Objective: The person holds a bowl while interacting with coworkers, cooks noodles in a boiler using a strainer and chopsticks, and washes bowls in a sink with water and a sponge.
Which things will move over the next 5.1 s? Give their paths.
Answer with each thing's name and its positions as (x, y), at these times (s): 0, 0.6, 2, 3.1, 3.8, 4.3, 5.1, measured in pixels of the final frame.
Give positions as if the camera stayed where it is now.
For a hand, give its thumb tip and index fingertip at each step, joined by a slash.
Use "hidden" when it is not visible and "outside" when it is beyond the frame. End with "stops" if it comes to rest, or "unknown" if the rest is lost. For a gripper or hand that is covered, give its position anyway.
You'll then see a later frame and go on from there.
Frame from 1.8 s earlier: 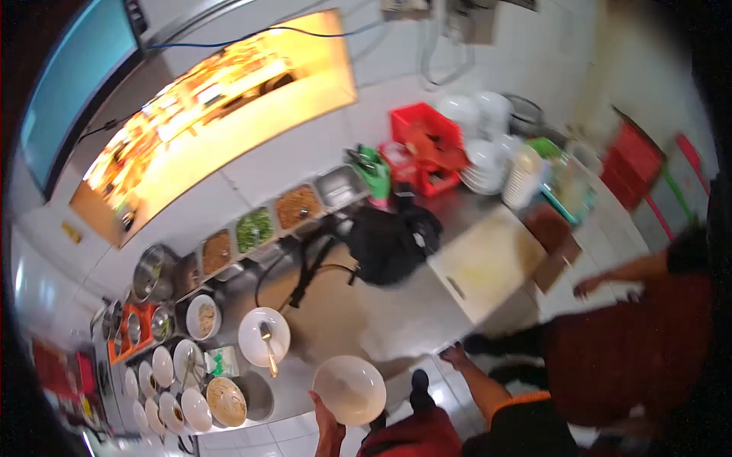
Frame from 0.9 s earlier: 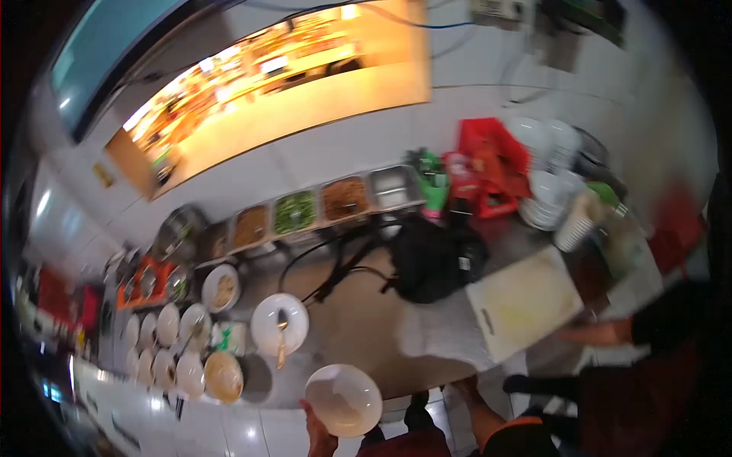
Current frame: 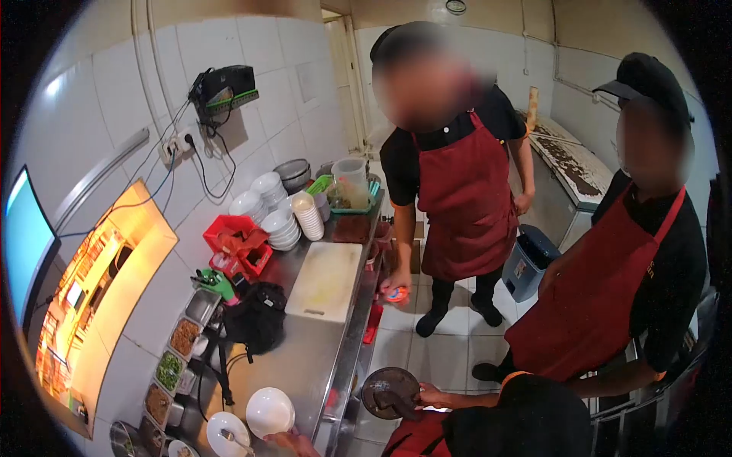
dark stone mortar with pestle: (390, 393) (381, 396) (374, 405) outside outside outside hidden
left hand: (267, 433)/(273, 426) (310, 414)/(299, 408) (345, 427)/(342, 421) outside outside outside outside
right hand: (413, 399)/(411, 389) (408, 395)/(404, 387) (401, 399)/(395, 392) outside outside outside outside

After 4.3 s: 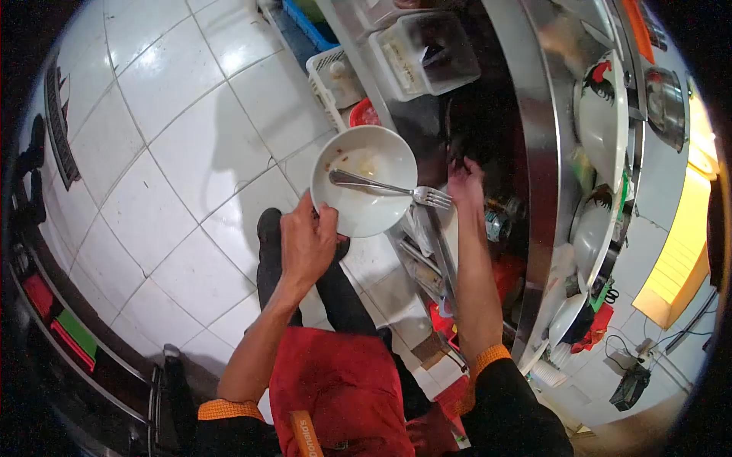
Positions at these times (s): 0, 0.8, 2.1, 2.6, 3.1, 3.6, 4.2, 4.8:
large empty white bowl: (567, 319) (567, 319) (567, 320) (549, 357) (536, 391) (548, 382) (536, 388) (531, 393)
small soiled white bowl with fork: (364, 181) (445, 128) hidden hidden hidden hidden hidden hidden
left hand: (326, 202)/(327, 199) (423, 145)/(418, 145) (558, 345)/(552, 329) (561, 371)/(555, 355) (555, 381)/(542, 375) (565, 376)/(552, 368) (545, 395)/(538, 381) (541, 399)/(534, 385)
right hand: (466, 158)/(465, 153) (463, 158)/(458, 143) (427, 388)/(422, 382) (475, 419)/(472, 412) (538, 407)/(533, 394) (548, 392)/(548, 381) (557, 375)/(567, 372) (566, 387)/(574, 389)

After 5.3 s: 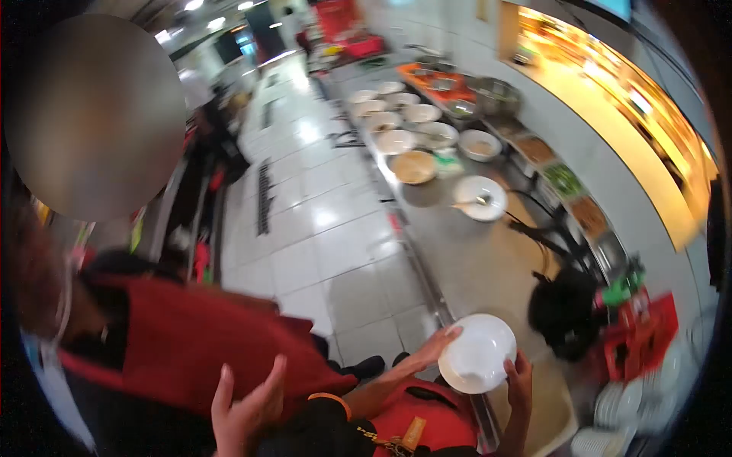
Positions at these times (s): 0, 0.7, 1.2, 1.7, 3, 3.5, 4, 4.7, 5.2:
large empty white bowl: (477, 353) (419, 376) (353, 403) (343, 413) (338, 418) stops
left hand: (451, 330)/(455, 331) (369, 361)/(400, 359) (311, 400)/(337, 388) (298, 411)/(327, 396) (292, 417)/(322, 401) unknown
right hand: (505, 362)/(504, 349) (443, 381)/(438, 371) (368, 407)/(366, 398) (354, 418)/(353, 406) (350, 421)/(349, 409) (347, 425)/(345, 411) stops

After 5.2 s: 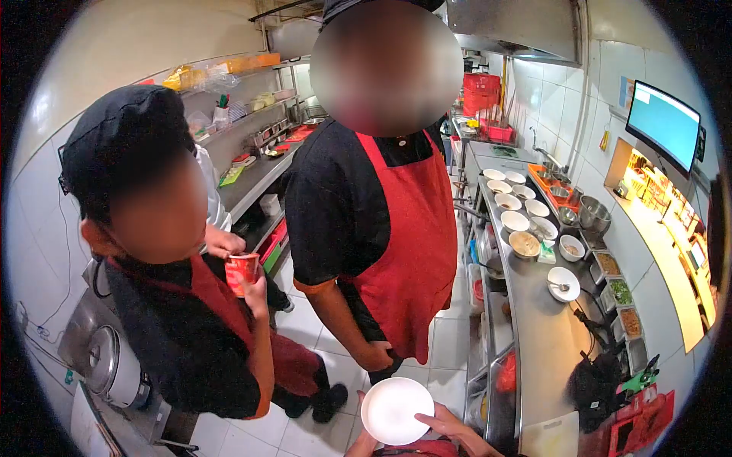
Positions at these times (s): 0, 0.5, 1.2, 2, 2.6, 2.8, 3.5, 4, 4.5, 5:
large empty white bowl: (398, 410) (398, 411) (406, 408) (410, 412) (411, 413) (427, 412) (553, 442) stops
right hand: (416, 416)/(415, 405) (417, 416)/(415, 407) (422, 413)/(419, 405) (426, 418)/(424, 410) (432, 419)/(430, 410) (449, 422)/(448, 413) (553, 454)/(552, 452) outside outside outside

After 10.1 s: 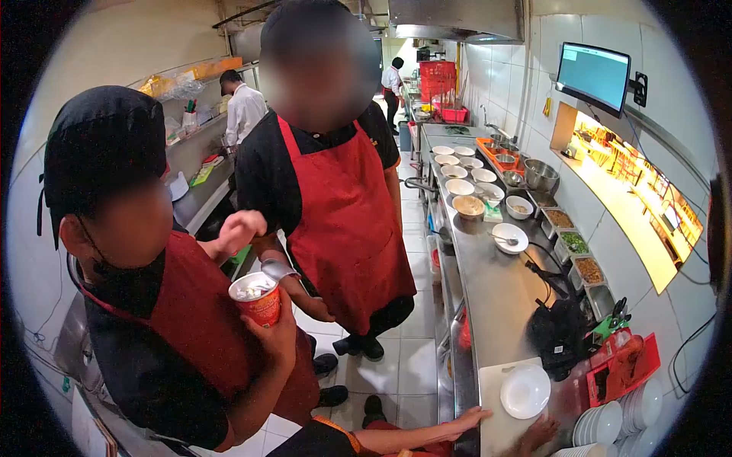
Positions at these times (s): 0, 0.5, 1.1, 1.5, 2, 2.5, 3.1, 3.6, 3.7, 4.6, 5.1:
left hand: (493, 410)/(492, 410) (491, 410)/(489, 413) (490, 411)/(488, 412) (490, 411)/(489, 413) (489, 411)/(489, 413) (488, 413)/(489, 414) (488, 410)/(488, 413) (483, 406)/(486, 408) (481, 404)/(484, 405) (361, 365)/(363, 365) (370, 343)/(371, 344)
right hand: (541, 415)/(547, 416) (544, 415)/(549, 417) (545, 416)/(550, 418) (544, 417)/(549, 417) (544, 417)/(550, 416) (546, 415)/(551, 415) (543, 417)/(549, 417) (548, 423)/(551, 422) (550, 422)/(555, 421) (396, 341)/(397, 336) (511, 379)/(497, 375)

